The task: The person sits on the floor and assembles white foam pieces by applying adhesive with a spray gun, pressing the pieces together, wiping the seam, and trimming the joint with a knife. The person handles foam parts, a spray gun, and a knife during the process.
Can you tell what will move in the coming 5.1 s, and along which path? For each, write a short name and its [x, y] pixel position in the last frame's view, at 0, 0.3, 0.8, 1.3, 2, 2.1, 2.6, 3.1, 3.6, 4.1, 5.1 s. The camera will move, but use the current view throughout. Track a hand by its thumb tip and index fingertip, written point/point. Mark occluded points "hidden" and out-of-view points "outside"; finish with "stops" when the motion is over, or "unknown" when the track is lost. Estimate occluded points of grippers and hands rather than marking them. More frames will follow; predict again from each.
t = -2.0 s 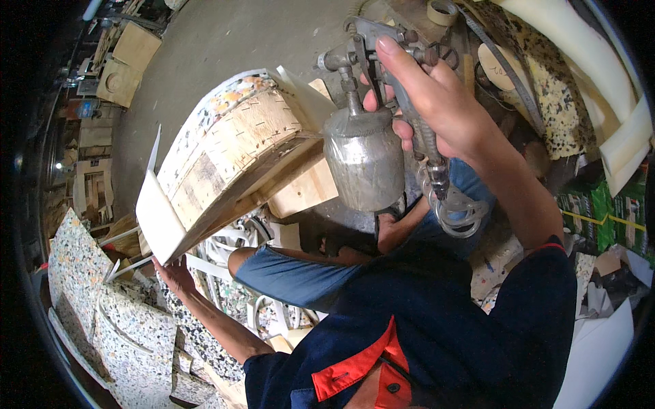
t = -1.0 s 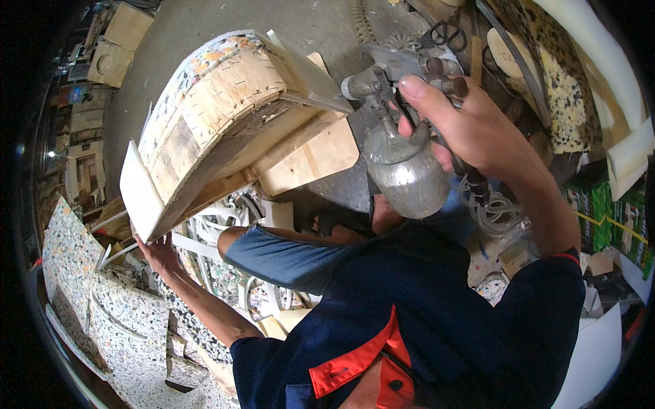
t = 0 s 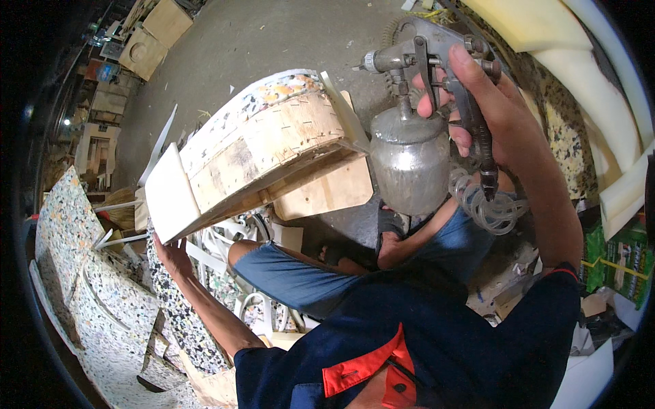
metal spray gun: [414, 128] [405, 132] [400, 131] [412, 149] [396, 165] [392, 162] [373, 179] [354, 175] [441, 58] [458, 150] outside
curved wooden frame with foam padding: [256, 158] [254, 156] [256, 146] [259, 139] [251, 141] stops
left hand: [151, 237]/[158, 225] [151, 234]/[158, 223] [148, 222]/[156, 212] [141, 221]/[154, 208] [164, 254]/[176, 241] [177, 260]/[189, 248] [201, 266]/[210, 255] [208, 261]/[216, 246] [220, 265]/[220, 256] [227, 269]/[222, 267] unknown
right hand: [449, 50]/[425, 87] [416, 50]/[405, 89] [410, 42]/[399, 81] [422, 80]/[415, 109] [434, 89]/[405, 119] [424, 81]/[401, 113] [403, 89]/[385, 115] [413, 72]/[373, 92] [459, 57]/[464, 44] [462, 164]/[474, 153] [476, 208]/[488, 211]

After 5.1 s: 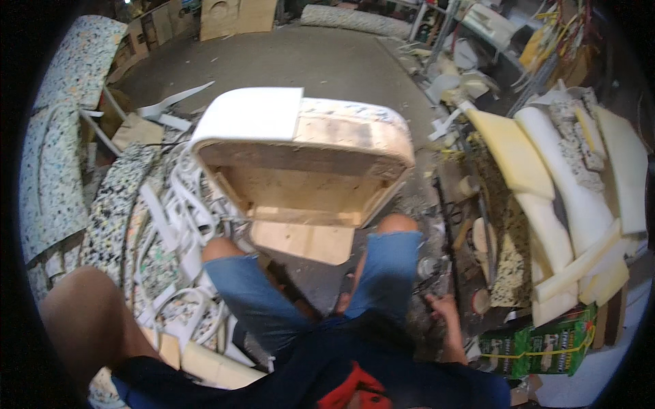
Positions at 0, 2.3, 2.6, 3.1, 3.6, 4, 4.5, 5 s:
right hand: [428, 299]/[435, 305] [72, 295]/[68, 289] [147, 300]/[146, 291] [155, 292]/[161, 283] [170, 288]/[172, 282] [176, 256]/[178, 250] [173, 250]/[175, 243] [173, 363]/[156, 362]

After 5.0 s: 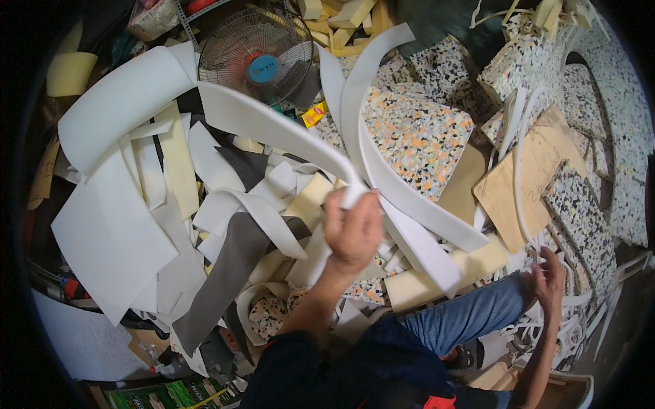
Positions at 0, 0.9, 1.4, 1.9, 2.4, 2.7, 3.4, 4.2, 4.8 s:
long white foam strip: [302, 141] [339, 249] [321, 233] [320, 249] hidden hidden hidden hidden hidden
rectangular white foam sheet: [212, 158] [214, 166] [216, 161] [202, 149] [604, 324] hidden hidden hidden hidden
left hand: [367, 200]/[369, 190] [216, 190]/[217, 193] [222, 182]/[223, 188] [215, 171]/[203, 162] [535, 310]/[550, 298] [584, 359]/[582, 357] unknown
right hand: [534, 268]/[542, 249] [501, 233]/[498, 238] [399, 254]/[402, 244] [366, 303]/[375, 270] [560, 352]/[568, 340] outside unknown

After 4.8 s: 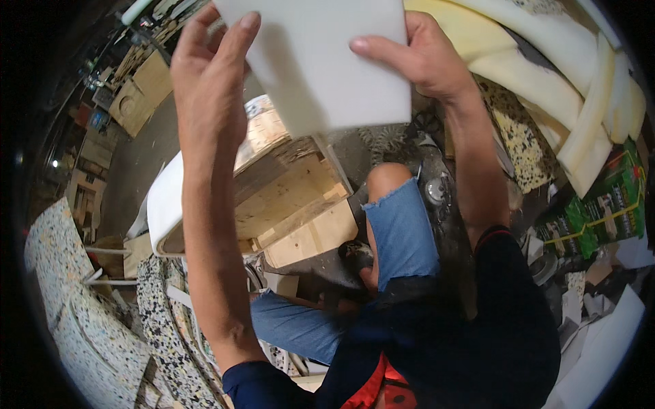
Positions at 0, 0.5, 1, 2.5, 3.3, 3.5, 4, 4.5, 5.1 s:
curved wooden frame with foam padding: [266, 184] [266, 184] [266, 184] [222, 182] [256, 183] [263, 193] [267, 178] [203, 199] [203, 199]
rectangular white foam sheet: [322, 56] [266, 9] [385, 62] [328, 163] [291, 54] [297, 60] [276, 42] [191, 302] [199, 307]
left hand: [255, 16]/[234, 10] [313, 30]/[308, 37] [253, 211]/[279, 195] [168, 224]/[179, 204] [247, 247]/[240, 233] [262, 254]/[255, 240] [273, 263]/[273, 245] [166, 325]/[117, 292] [171, 323]/[175, 325]
right hand: [355, 51]/[352, 44] [339, 82]/[342, 34] [413, 71]/[397, 60] [344, 164]/[336, 173] [300, 38]/[299, 47] [304, 43]/[304, 52] [290, 21]/[290, 34] [189, 299]/[190, 285] [233, 289]/[239, 293]

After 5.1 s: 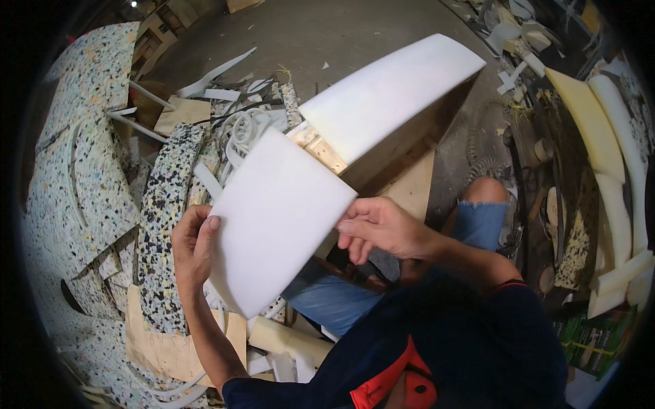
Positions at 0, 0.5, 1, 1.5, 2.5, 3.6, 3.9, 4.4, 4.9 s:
rectangular white foam sheet: [274, 217] [274, 185] [279, 184] [281, 181] [283, 180] [288, 175] stops
left hand: [216, 217]/[217, 220] [247, 160]/[245, 156] [264, 147]/[261, 143] [270, 145]/[265, 141] [273, 140]/[268, 138] [261, 147]/[256, 144] [256, 149]/[251, 143] [267, 137]/[260, 138] [272, 138]/[265, 134]
right hand: [344, 221]/[336, 227] [310, 203]/[305, 218] [317, 193]/[314, 211] [318, 190]/[316, 209] stops

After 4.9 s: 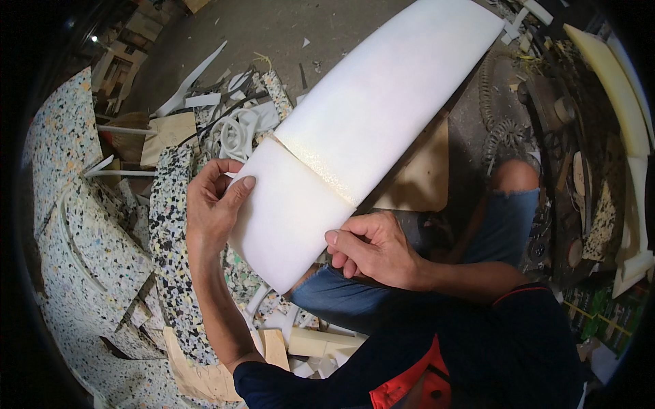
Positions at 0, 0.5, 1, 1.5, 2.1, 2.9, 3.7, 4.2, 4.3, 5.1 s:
rectangular white foam sheet: [289, 213] [290, 211] [293, 210] [296, 210] [288, 207] [289, 211] [267, 232] stops
left hand: [253, 177]/[244, 172] [255, 176]/[245, 167] [260, 174]/[249, 165] [262, 173]/[251, 163] [262, 174]/[247, 166] [269, 180]/[259, 158] [313, 193]/[286, 150] [322, 205]/[284, 159] [355, 233]/[318, 195] [244, 234]/[237, 238]
right hand: [327, 235]/[332, 255] [329, 235]/[330, 254] [333, 233]/[335, 252] [337, 232]/[337, 249] [319, 290]/[315, 228] [333, 220]/[321, 113] [356, 211]/[339, 118] [358, 192]/[342, 109] [368, 167]/[343, 102] [425, 251]/[415, 239]

